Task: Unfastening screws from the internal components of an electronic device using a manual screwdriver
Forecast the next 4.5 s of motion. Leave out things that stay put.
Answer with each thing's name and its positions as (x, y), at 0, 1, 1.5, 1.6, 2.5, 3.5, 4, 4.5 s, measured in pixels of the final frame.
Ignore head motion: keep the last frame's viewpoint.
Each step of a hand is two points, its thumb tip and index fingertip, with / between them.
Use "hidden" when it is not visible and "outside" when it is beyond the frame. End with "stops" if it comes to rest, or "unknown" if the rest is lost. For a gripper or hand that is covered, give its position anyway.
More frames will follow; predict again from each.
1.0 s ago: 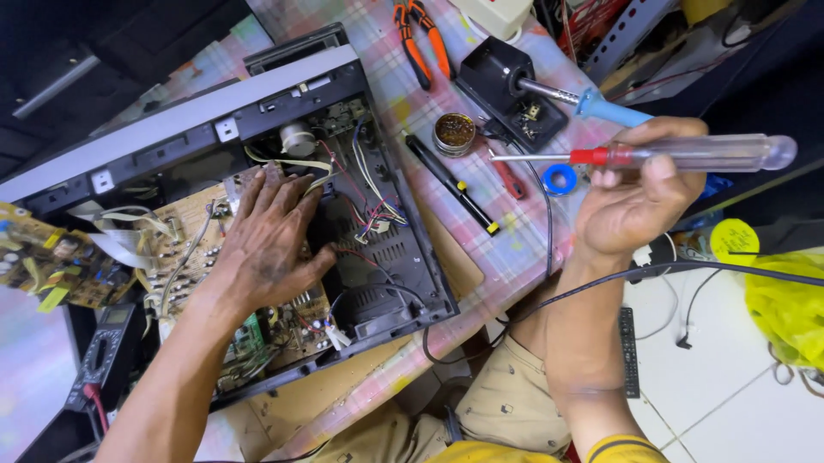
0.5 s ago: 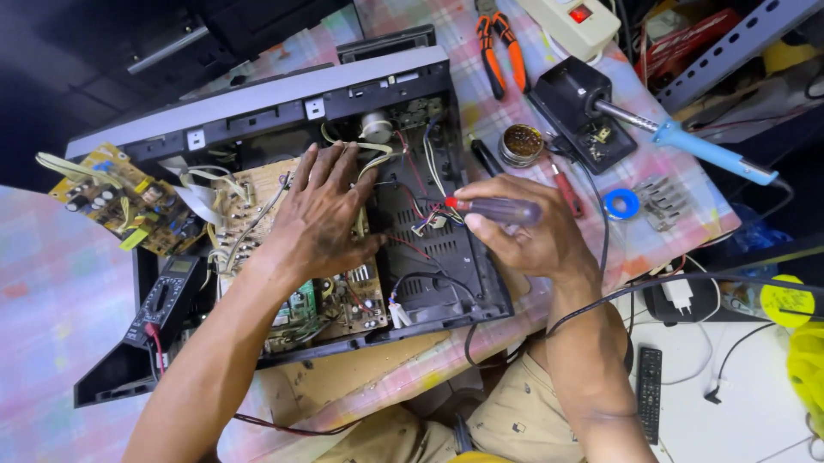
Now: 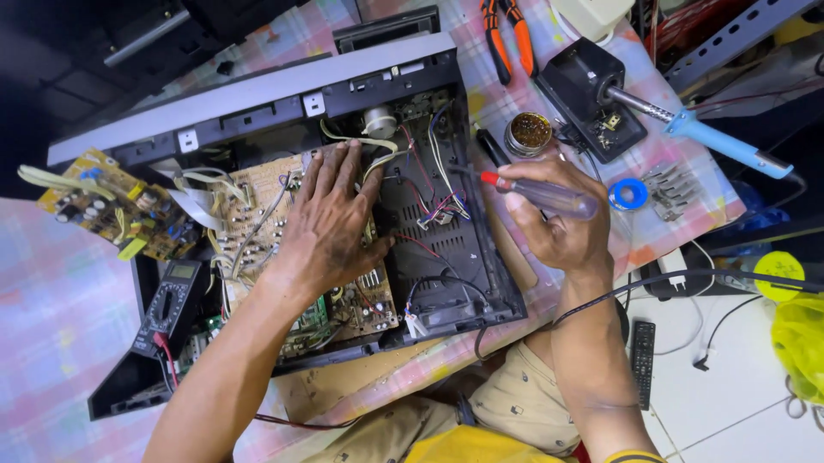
screwdriver with clear handle and red collar: (530, 192) (525, 192) (502, 188) (508, 185) (530, 195) (443, 205) (484, 194) (501, 177)
left hand: (391, 249)/(379, 174) (393, 255)/(372, 188) (396, 254)/(371, 201) (396, 257)/(372, 208) (339, 187)/(354, 134) (317, 198)/(304, 172) (319, 197)/(309, 175) (332, 187)/(334, 157)
right hand: (506, 192)/(499, 175) (504, 192)/(497, 194) (487, 189)/(480, 180) (494, 187)/(486, 176) (519, 200)/(499, 187) (433, 217)/(423, 198) (465, 202)/(457, 192) (482, 174)/(482, 174)

